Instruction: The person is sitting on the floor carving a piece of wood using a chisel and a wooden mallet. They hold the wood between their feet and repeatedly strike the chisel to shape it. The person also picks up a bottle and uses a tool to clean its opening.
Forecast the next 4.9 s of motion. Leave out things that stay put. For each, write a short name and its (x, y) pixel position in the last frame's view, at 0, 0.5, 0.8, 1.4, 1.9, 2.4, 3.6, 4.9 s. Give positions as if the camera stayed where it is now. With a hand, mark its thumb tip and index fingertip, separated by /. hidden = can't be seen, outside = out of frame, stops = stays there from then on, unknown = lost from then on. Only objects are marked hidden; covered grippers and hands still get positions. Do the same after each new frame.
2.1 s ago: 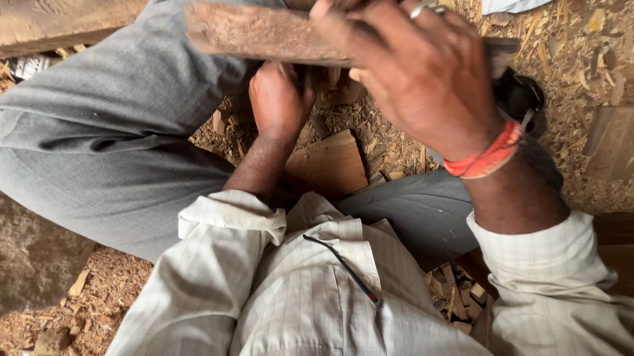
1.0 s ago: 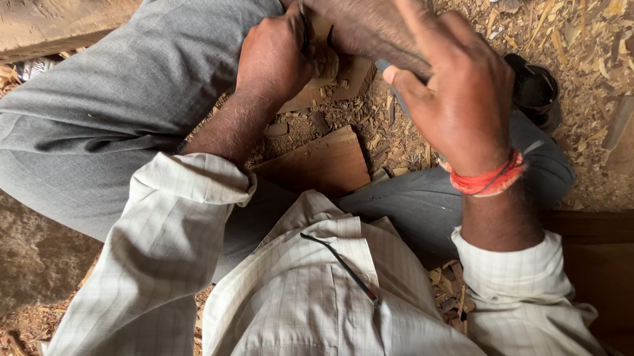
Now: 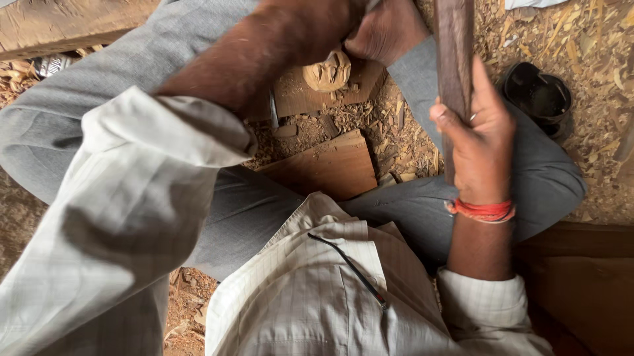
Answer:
dark wooden mallet stick: (454, 64) (458, 76) (435, 85) (442, 54) (422, 48) (432, 54) hidden (413, 27)
thin dark metal chisel: (355, 32) (377, 36) (380, 46) (352, 34) (337, 38) (310, 36) (328, 26) (337, 24)
left hand: (334, 37)/(347, 28) (342, 47)/(352, 35) (345, 49)/(353, 37) (311, 46)/(327, 36) (298, 54)/(312, 35) (315, 40)/(303, 27) (323, 41)/(320, 22) (319, 46)/(309, 24)
right hand: (434, 105)/(473, 53) (435, 117)/(450, 85) (407, 115)/(436, 90) (400, 119)/(455, 76) (399, 112)/(449, 60) (414, 120)/(464, 74) unknown

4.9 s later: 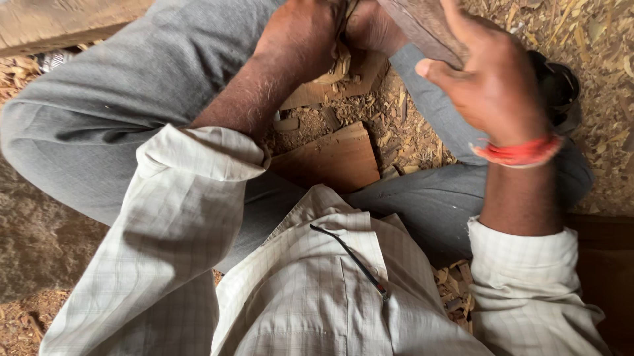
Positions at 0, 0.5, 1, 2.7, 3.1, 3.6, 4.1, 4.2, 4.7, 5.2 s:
dark wooden mallet stick: (421, 22) (437, 22) (446, 28) hidden (431, 118) (439, 109) (441, 109) (446, 109) (445, 116) (476, 111)
thin dark metal chisel: (344, 20) (338, 23) (318, 21) hidden hidden (285, 121) stops
flat steel chisel with shiny tip: hidden hidden hidden (22, 179) (22, 179) (19, 141) (15, 104) (14, 97) (305, 130) (357, 96)
left hand: (325, 43)/(316, 20) (320, 40)/(323, 5) (308, 41)/(305, 15) (354, 113)/(346, 97) (298, 170)/(298, 163) (58, 50)/(67, 44) (89, 39)/(92, 41) (75, 31)/(79, 34) (332, 106)/(334, 86) (393, 88)/(384, 95)
right hand: (427, 47)/outside (416, 66)/outside (422, 74)/outside (317, 125)/(314, 95) (421, 135)/(423, 113) (427, 125)/(432, 99) (430, 127)/(438, 96) (429, 125)/(439, 95) (436, 132)/(442, 106) (453, 139)/(461, 120)

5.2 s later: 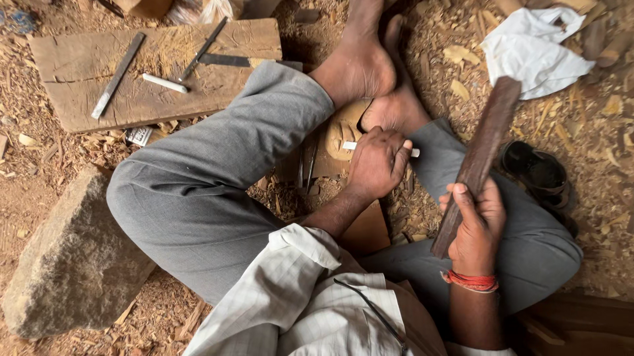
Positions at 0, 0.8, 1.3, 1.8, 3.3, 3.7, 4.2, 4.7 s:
dark wooden mallet stick: (477, 166) (453, 181) (440, 183) (458, 180) hidden hidden hidden hidden
flat steel chisel with shiny tip: (380, 149) (381, 147) (376, 148) (381, 152) (392, 216) hidden hidden hidden
left hand: (408, 145)/(401, 151) (406, 138)/(397, 143) (404, 138)/(396, 141) (409, 145)/(399, 149) (354, 152)/(347, 152) (335, 162)/(330, 161) unknown
right hand: (459, 188)/(466, 173) (425, 197)/(456, 171) (423, 203)/(452, 173) (434, 200)/(467, 172) (359, 179)/(364, 154) (276, 193)/(273, 170) (290, 203)/(283, 189) (286, 211)/(276, 203)

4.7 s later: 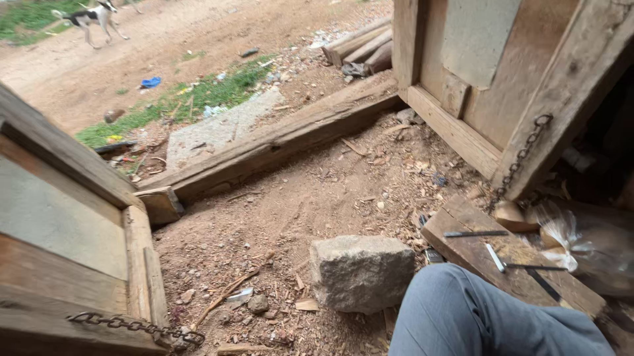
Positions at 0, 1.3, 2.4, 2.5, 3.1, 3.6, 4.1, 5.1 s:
narrow grey steel chisel: (532, 342) (532, 342) hidden hidden outside outside outside outside
right hand: (524, 333)/(516, 322) outside outside outside outside outside outside outside

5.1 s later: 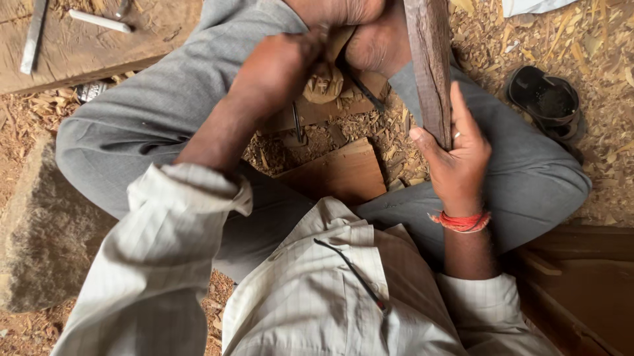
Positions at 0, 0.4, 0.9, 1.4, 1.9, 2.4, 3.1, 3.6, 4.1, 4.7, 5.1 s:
dark wooden mallet stick: (430, 64) (439, 70) (383, 81) (412, 72) (417, 72) (402, 67) (385, 68) (362, 64) (383, 65) (390, 75) (335, 74)
narrow grey steel chisel: (319, 42) (346, 50) (342, 58) (327, 51) (323, 37) (316, 38) hidden hidden (311, 40) (305, 43) (311, 71)
left hand: (320, 54)/(320, 45) (318, 62)/(326, 53) (309, 64)/(322, 57) (306, 68)/(317, 50) (315, 53)/(312, 21) (312, 50)/(305, 25) (310, 55)/(304, 30) (304, 59)/(299, 29) (305, 43)/(296, 33) (308, 59)/(294, 44) (314, 85)/(298, 70)
right hand: (416, 129)/(454, 83) (420, 137)/(465, 94) (386, 149)/(427, 97) (397, 145)/(443, 102) (403, 143)/(447, 96) (398, 123)/(444, 69) (390, 114)/(417, 53) (391, 123)/(406, 62) (394, 119)/(431, 66) (389, 120)/(433, 71) (385, 131)/(401, 93)

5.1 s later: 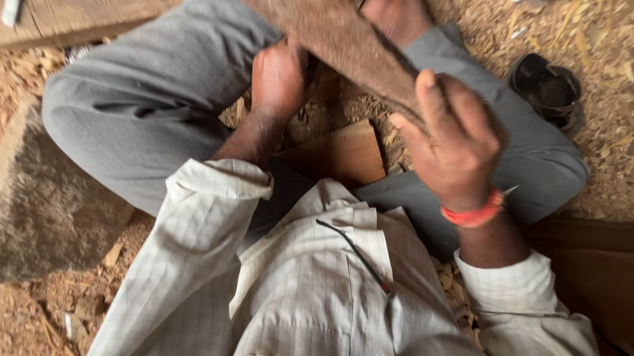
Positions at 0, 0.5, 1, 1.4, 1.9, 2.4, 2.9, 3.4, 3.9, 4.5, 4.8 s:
dark wooden mallet stick: (347, 49) (353, 69) (454, 52) (427, 56) (422, 59) (385, 58) (369, 53) (475, 55) (512, 21) (486, 17) (493, 8)
narrow grey steel chisel: (313, 54) (319, 86) (329, 48) (338, 12) (339, 27) (328, 43) (316, 60) (305, 76) hidden hidden hidden
left hand: (316, 69)/(300, 52) (319, 85)/(314, 67) (306, 22)/(310, 14) (318, 29)/(324, 9) (313, 33)/(319, 14) (308, 33)/(320, 13) (297, 37)/(310, 21) (308, 79)/(301, 66) (292, 107)/(286, 107) (263, 85)/(257, 76) outside
right hand: (391, 116)/(412, 75) (398, 121)/(423, 76) (439, 122)/(477, 86) (422, 125)/(460, 90) (405, 121)/(449, 84) (393, 117)/(427, 73) (396, 117)/(429, 76) (459, 126)/(493, 92) (512, 50)/(508, 42) (493, 43)/(506, 29) (467, 67)/(480, 48)

